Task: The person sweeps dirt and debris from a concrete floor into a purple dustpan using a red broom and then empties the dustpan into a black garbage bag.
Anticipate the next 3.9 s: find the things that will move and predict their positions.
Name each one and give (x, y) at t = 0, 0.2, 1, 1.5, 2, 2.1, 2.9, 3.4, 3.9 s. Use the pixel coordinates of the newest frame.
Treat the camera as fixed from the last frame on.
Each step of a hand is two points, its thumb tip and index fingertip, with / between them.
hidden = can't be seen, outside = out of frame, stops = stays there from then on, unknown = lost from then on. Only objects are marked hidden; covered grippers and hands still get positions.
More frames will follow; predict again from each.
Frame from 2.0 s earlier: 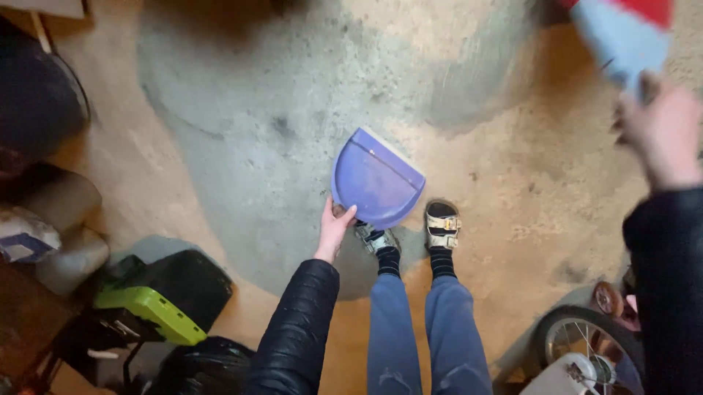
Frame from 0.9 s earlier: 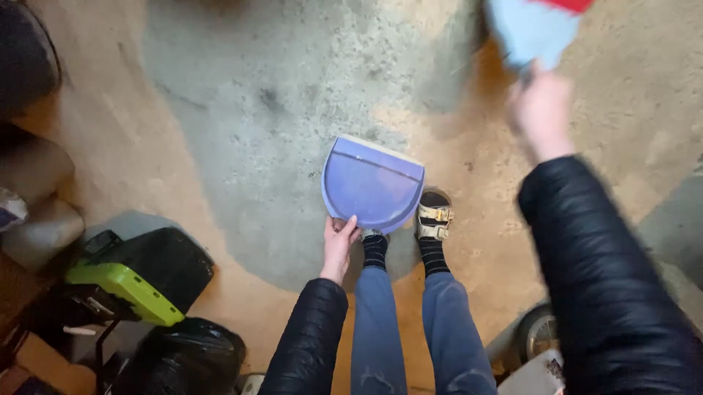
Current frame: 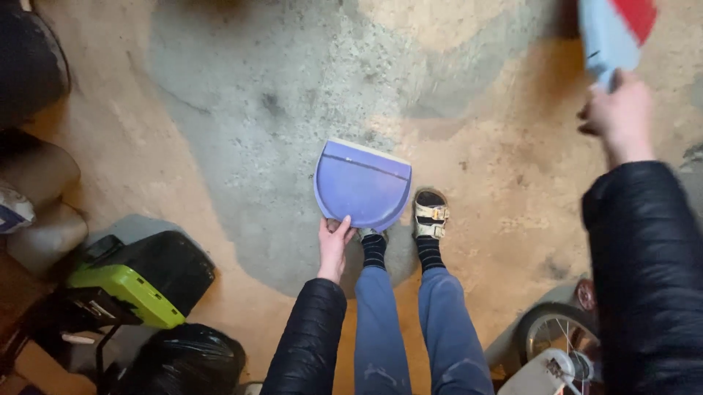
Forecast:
purple dustpan: (362, 184) (365, 185) (365, 186) (357, 185) (357, 200) (361, 204) (347, 259) (362, 256) (359, 270)
red hand broom with light blue head: (615, 27) (505, 96) (547, 121) (542, 28) (452, 127) (445, 152) (445, 175) (524, 137) (412, 223)
left hand: (348, 215)/(333, 204) (350, 216)/(334, 204) (350, 219)/(334, 208) (343, 218)/(329, 208) (349, 231)/(332, 227) (353, 236)/(336, 233) (341, 291)/(326, 283) (360, 292)/(350, 282) (359, 304)/(351, 296)
right hand: (593, 93)/(594, 87) (502, 160)/(502, 157) (574, 177)/(578, 180) (562, 99)/(569, 76) (463, 179)/(463, 167) (457, 202)/(458, 191) (452, 223)/(453, 212) (540, 199)/(541, 176) (434, 264)/(438, 244)

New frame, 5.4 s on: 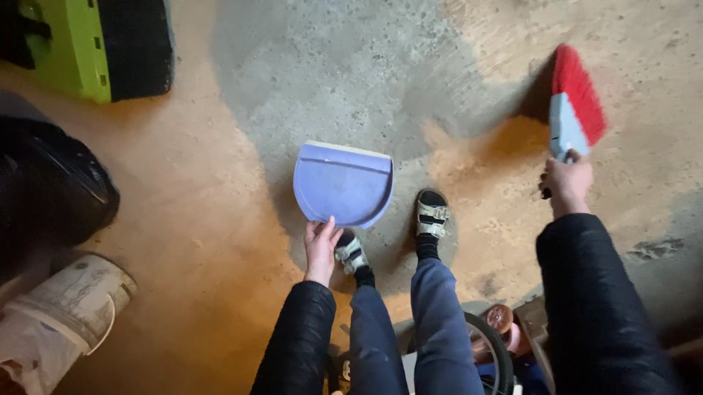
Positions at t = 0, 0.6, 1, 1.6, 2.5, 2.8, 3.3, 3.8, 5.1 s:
purple dustpan: (343, 184) (313, 216) (290, 221) (306, 221) (304, 228) (306, 229) (311, 243) (293, 242) (270, 253)
red hand broom with light blue head: (572, 112) (413, 177) (517, 117) (384, 172) (383, 189) (491, 160) (396, 197) (488, 140) (461, 176)
left hand: (333, 214)/(323, 218) (300, 242)/(291, 242) (277, 254)/(273, 246) (295, 253)/(291, 246) (294, 255)/(287, 254) (296, 259)/(289, 256) (301, 267)/(293, 267) (282, 272)/(279, 265) (258, 281)/(256, 274)
right hand: (540, 163)/(563, 152) (416, 225)/(426, 211) (496, 166)/(500, 160) (406, 219)/(412, 203) (404, 237)/(402, 224) (488, 218)/(499, 208) (389, 238)/(393, 236) (480, 190)/(475, 191) (460, 182)/(458, 176)

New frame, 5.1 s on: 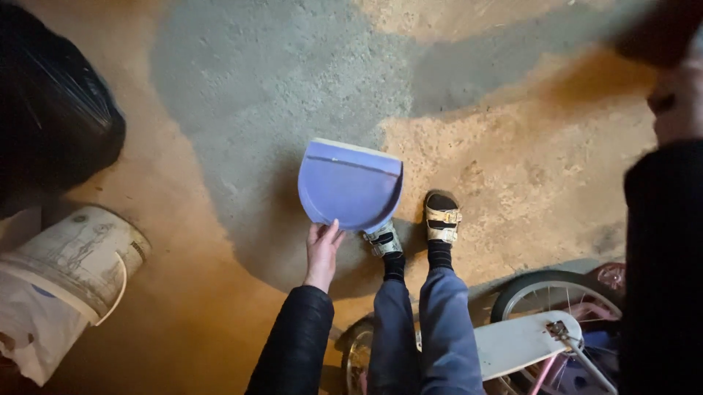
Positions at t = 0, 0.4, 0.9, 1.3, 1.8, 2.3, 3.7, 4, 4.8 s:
purple dustpan: (349, 184) (367, 174) (368, 171) (363, 181) (346, 202) (365, 194) (378, 146) (367, 152) (360, 159)
red hand broom with light blue head: (695, 44) (523, 1) outside (487, 94) (600, 17) (473, 139) (486, 127) (483, 108) (450, 110)
left hand: (335, 222)/(330, 214) (352, 211)/(345, 203) (352, 209)/(346, 202) (352, 211)/(341, 208) (337, 231)/(327, 228) (354, 223)/(343, 218) (356, 167)/(346, 161) (344, 176)/(340, 166) (339, 182)/(333, 172)
right hand: (687, 56)/(688, 44) (535, 58)/(523, 54) (671, 24)/(666, 20) (496, 154)/(496, 155) (584, 79)/(581, 71) (509, 200)/(498, 179) (505, 215)/(517, 196) (471, 182)/(484, 164) (568, 66)/(567, 69)

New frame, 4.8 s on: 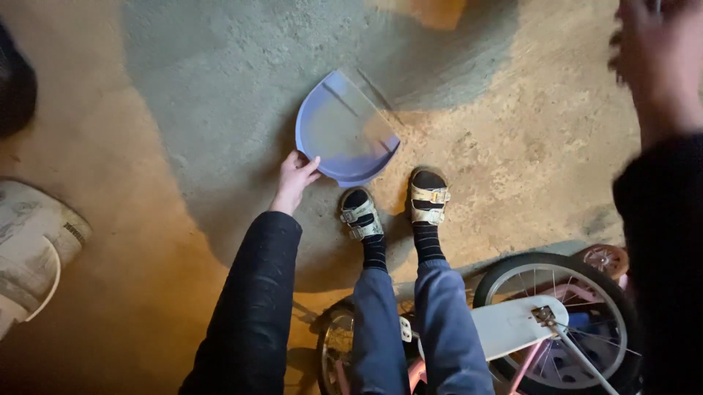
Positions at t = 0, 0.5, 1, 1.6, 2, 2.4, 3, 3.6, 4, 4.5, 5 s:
purple dustpan: (344, 129) (345, 133) (344, 130) (345, 130) (337, 130) (333, 151) (331, 141) (324, 148) (312, 155) (314, 155) (307, 162)
red hand broom with light blue head: (464, 65) (438, 65) (506, 14) (514, 46) (400, 118) (380, 151) (393, 103) (436, 32) (354, 111) (388, 137) (386, 141)
left hand: (318, 158)/(311, 145) (324, 156)/(310, 149) (324, 155)/(314, 150) (320, 156)/(312, 148) (323, 153)/(313, 149) (322, 158)/(313, 153) (311, 164)/(303, 163) (303, 173)/(294, 168) (296, 178)/(288, 174) (294, 181)/(288, 176) (289, 186)/(280, 181)
right hand: (624, 7)/(620, 12) (478, 157)/(484, 130) (499, 81)/(496, 78) (508, 159)/(525, 137) (402, 202)/(412, 181) (416, 249)/(422, 216) (397, 188)/(403, 167) (444, 148)/(455, 124) (367, 189)/(370, 168) (427, 240)/(433, 222) (383, 220)/(391, 202)

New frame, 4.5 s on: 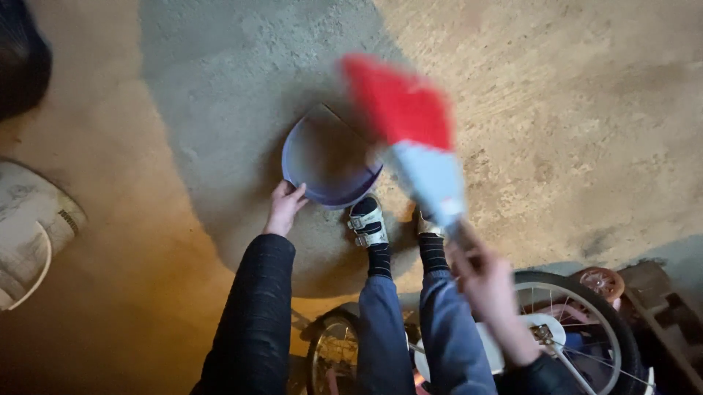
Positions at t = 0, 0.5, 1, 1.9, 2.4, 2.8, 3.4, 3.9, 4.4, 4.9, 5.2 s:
purple dustpan: (330, 157) (322, 163) (318, 173) (286, 195) (282, 195) (276, 194) (272, 206) (270, 217) (262, 224) (265, 224) (258, 239)
red hand broom with light blue head: (415, 143) (408, 148) (363, 144) (297, 211) (436, 133) (311, 199) (338, 126) (254, 242) (295, 140) (237, 257) (213, 239)
left hand: (308, 181)/(301, 176) (303, 186)/(293, 180) (296, 194)/(292, 193) (283, 207)/(276, 201) (265, 217)/(257, 210) (265, 217)/(259, 211) (260, 236)/(259, 234) (264, 236)/(260, 229) (249, 249)/(246, 244) (256, 249)/(253, 244) (256, 271)/(252, 266)
right hand: (450, 246)/(454, 230) (400, 225)/(408, 208) (415, 237)/(415, 231) (332, 270)/(333, 247) (418, 195)/(435, 177) (321, 265)/(327, 243) (339, 147)/(345, 135) (291, 290)/(291, 270) (308, 179)/(312, 163) (274, 305)/(273, 285) (264, 311)/(266, 281)

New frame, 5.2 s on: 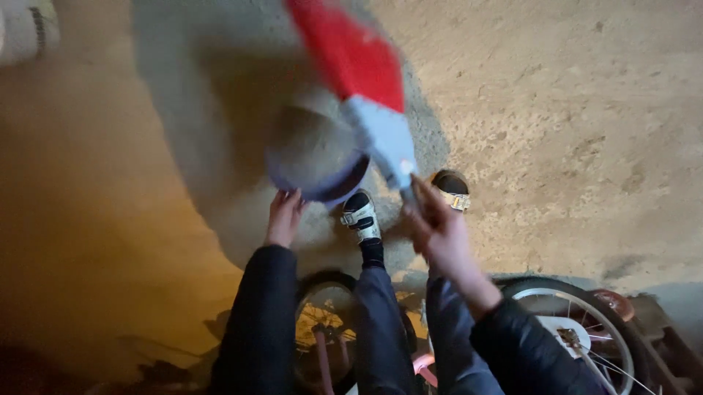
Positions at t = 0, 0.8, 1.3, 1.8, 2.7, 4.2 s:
purple dustpan: (315, 154) (212, 162) (246, 119) (300, 69) outside outside
red hand broom with light blue head: (368, 99) (398, 109) (346, 125) (536, 61) (576, 16) outside
left hand: (300, 190)/(293, 184) (227, 216)/(231, 206) (253, 188)/(262, 177) (294, 150)/(306, 138) outside outside
right hand: (403, 214)/(409, 179) (408, 156)/(416, 143) (351, 174)/(353, 162) (508, 131)/(513, 115) (554, 66)/(554, 58) outside

